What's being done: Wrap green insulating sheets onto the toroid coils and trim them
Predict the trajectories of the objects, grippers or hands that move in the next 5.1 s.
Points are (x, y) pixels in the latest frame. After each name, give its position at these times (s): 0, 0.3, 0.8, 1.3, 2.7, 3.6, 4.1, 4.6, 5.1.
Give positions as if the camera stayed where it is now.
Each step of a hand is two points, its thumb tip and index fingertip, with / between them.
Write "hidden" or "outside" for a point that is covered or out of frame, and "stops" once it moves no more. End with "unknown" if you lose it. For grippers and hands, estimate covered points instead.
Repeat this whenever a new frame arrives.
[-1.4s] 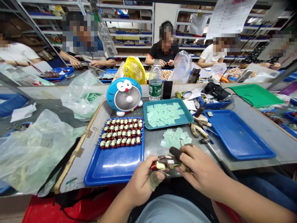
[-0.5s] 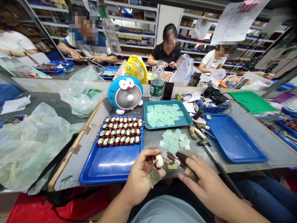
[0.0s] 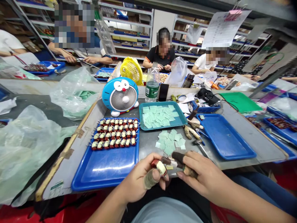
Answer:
copper-wound toroid coil: (159, 167) (161, 169) (159, 172) (154, 173) (162, 166) (156, 172) (163, 169) (164, 178) (164, 167)
green-handled pliers: (178, 165) (180, 166) (178, 163) (174, 167) (181, 166) (177, 169) (180, 167) (184, 169) (190, 163)
left hand: (158, 173)/(166, 167) (159, 175)/(167, 168) (151, 172)/(166, 171) (151, 177)/(163, 172) (168, 175)/(166, 159) (156, 180)/(164, 172) (168, 176)/(169, 169) (162, 177)/(174, 183) (168, 174)/(172, 167)
right hand: (181, 173)/(188, 176) (187, 172)/(190, 175) (185, 166)/(185, 170) (179, 170)/(180, 173) (186, 172)/(183, 169) (182, 178)/(186, 180) (183, 171)/(182, 173) (190, 170)/(188, 167) (189, 169)/(188, 167)

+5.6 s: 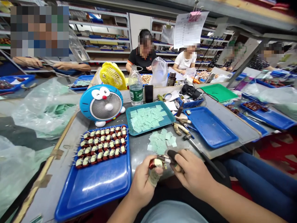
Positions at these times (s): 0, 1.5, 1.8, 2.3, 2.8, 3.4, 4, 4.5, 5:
copper-wound toroid coil: (156, 164) (141, 161) (145, 159) (145, 160) (145, 159) (159, 156) (164, 161) (166, 162) (167, 163)
green-handled pliers: (171, 161) (181, 154) (171, 139) (171, 136) (174, 131) (185, 147) (185, 159) (190, 157) (193, 155)
small green insulating sheet: hidden hidden hidden hidden hidden (176, 150) (174, 166) (177, 161) (179, 159)
left hand: (161, 170)/(162, 161) (146, 164)/(143, 154) (144, 159)/(150, 157) (144, 159)/(150, 158) (147, 158)/(152, 156) (160, 154)/(160, 151) (164, 160)/(171, 165) (172, 169)/(170, 157) (174, 171)/(171, 157)
right hand: (179, 166)/(178, 168) (178, 160)/(181, 160) (173, 144)/(173, 142) (173, 142)/(173, 140) (175, 135)/(176, 136) (179, 147)/(179, 151) (178, 170)/(172, 169) (181, 162)/(173, 154) (182, 162)/(176, 153)

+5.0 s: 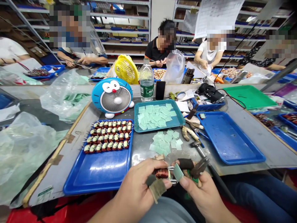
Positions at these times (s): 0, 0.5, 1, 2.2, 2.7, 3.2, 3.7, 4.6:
copper-wound toroid coil: (163, 174) (161, 175) (161, 183) (165, 182) (168, 194) (164, 186) (167, 184) (169, 190)
green-handled pliers: (196, 172) (193, 173) (193, 180) (202, 184) (204, 189) (202, 192) (207, 192) (206, 194)
small green insulating sheet: (178, 172) (175, 175) (173, 181) (180, 180) (180, 185) (180, 186) (182, 183) (182, 184)
left hand: (169, 185)/(169, 168) (170, 183)/(167, 169) (169, 192)/(167, 177) (175, 204)/(179, 188) (177, 212)/(179, 194) (176, 208)/(179, 193) (179, 209)/(180, 189) (177, 206)/(180, 186)
right hand: (181, 178)/(176, 163) (178, 182)/(172, 168) (177, 188)/(172, 172) (181, 190)/(178, 168) (182, 194)/(178, 173) (181, 192)/(178, 173) (185, 192)/(182, 171) (185, 195)/(182, 173)

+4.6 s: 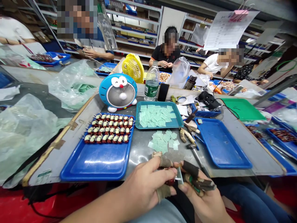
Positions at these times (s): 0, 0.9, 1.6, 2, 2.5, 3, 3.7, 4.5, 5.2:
copper-wound toroid coil: (169, 178) (166, 180) (166, 175) (164, 174) (166, 174) (167, 174) (169, 175) (163, 175) (163, 176)
green-handled pliers: (200, 185) (195, 185) (189, 175) (182, 173) (185, 172) (189, 175) (190, 174) (187, 176) (183, 174)
small green insulating sheet: (179, 176) (177, 180) (173, 173) (170, 172) (174, 172) stops
left hand: (176, 192)/(179, 175) (176, 202)/(181, 186) (169, 188)/(169, 174) (165, 164)/(165, 167) (168, 185)/(175, 171) (168, 187)/(175, 170) (167, 186)/(177, 171) (165, 190)/(174, 175) (162, 185)/(173, 171)
right hand: (181, 186)/(181, 166) (180, 190)/(177, 170) (178, 184)/(172, 163) (173, 180)/(168, 167) (174, 180)/(170, 163) (174, 182)/(172, 164) (177, 181)/(173, 162) (176, 183)/(173, 166) (174, 178)/(171, 166)

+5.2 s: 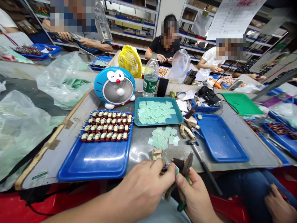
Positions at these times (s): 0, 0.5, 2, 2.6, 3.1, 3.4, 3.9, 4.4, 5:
copper-wound toroid coil: (165, 173) (173, 177) (164, 182) (153, 182) (159, 182) (162, 179) (168, 179) (168, 180) (163, 170)
green-handled pliers: (185, 172) (192, 173) (188, 181) (180, 179) (183, 174) (185, 175) (190, 173) (190, 178) (185, 169)
small green insulating sheet: (176, 170) (182, 172) (175, 182) (165, 180) (170, 180) (173, 179) (177, 175) (177, 178) (175, 171)
left hand: (164, 183)/(175, 168) (178, 190)/(184, 172) (170, 202)/(178, 187) (160, 202)/(168, 185) (162, 201)/(168, 180) (167, 195)/(171, 174) (172, 193)/(176, 172) (172, 190)/(178, 172) (168, 189)/(174, 176)
right hand: (176, 176)/(173, 163) (182, 180)/(178, 163) (175, 195)/(171, 172) (164, 192)/(165, 171) (170, 196)/(165, 170) (172, 189)/(170, 168) (176, 188)/(174, 166) (174, 189)/(174, 168) (173, 183)/(168, 164)

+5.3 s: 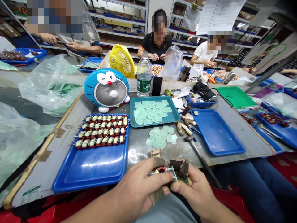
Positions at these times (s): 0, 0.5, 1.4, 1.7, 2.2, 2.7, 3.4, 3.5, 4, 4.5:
copper-wound toroid coil: (161, 173) (146, 158) (147, 160) (143, 159) (154, 168) (159, 171) (147, 174) (146, 174) (144, 176) (139, 179)
green-handled pliers: (183, 173) (175, 177) (168, 169) (164, 169) (176, 164) (183, 166) (171, 168) (169, 168) (166, 167) (163, 170)
small green insulating sheet: (173, 174) (154, 154) (155, 155) (152, 154) (164, 169) (170, 172) (158, 174) (157, 175) (155, 174) (150, 177)
left hand: (167, 193)/(174, 179) (155, 159)/(148, 156) (154, 165)/(150, 158) (151, 163)/(147, 156) (160, 173)/(158, 163) (163, 192)/(169, 178) (151, 192)/(156, 183) (150, 196)/(156, 185) (147, 195)/(154, 183) (143, 199)/(149, 185)
right hand: (172, 186)/(168, 168) (172, 190)/(165, 181) (168, 181)/(172, 183) (166, 182)/(167, 182) (163, 178)/(160, 159) (171, 185)/(166, 163) (157, 185)/(155, 167) (156, 190)/(152, 169) (155, 189)/(151, 168) (149, 189)/(148, 171)

